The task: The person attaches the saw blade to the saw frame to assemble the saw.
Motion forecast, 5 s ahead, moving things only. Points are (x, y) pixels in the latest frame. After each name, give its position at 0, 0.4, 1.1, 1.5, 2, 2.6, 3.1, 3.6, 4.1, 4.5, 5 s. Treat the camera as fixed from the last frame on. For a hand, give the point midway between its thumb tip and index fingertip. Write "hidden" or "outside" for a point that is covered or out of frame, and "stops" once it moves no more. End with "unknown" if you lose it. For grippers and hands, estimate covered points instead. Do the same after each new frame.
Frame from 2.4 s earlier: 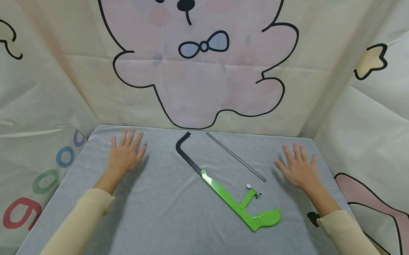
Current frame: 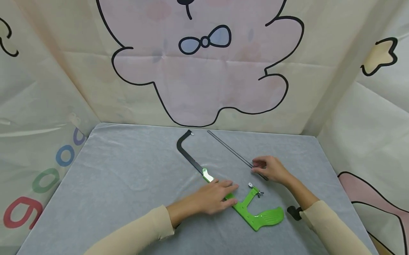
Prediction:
left hand: (241, 194) (249, 200) (253, 202) (252, 202) (253, 202) (252, 203) (252, 203) (250, 202) stops

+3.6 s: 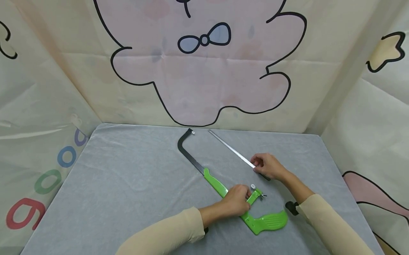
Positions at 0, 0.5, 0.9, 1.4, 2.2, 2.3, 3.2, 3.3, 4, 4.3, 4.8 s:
thin metal saw blade: (239, 154) (239, 155) (239, 155) (238, 155) (234, 156) (234, 156) (227, 157) (226, 157) (224, 159) stops
right hand: (256, 168) (256, 168) (256, 167) (254, 167) (250, 167) (249, 167) (242, 169) (242, 170) (240, 171) stops

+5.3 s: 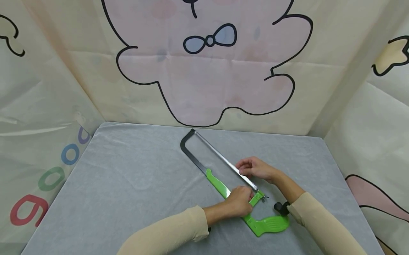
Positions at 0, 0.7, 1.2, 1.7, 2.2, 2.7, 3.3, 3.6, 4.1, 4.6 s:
right hand: (241, 172) (241, 171) (241, 171) (239, 170) (240, 170) (241, 171) (241, 172) (241, 172) (244, 170) (263, 186)

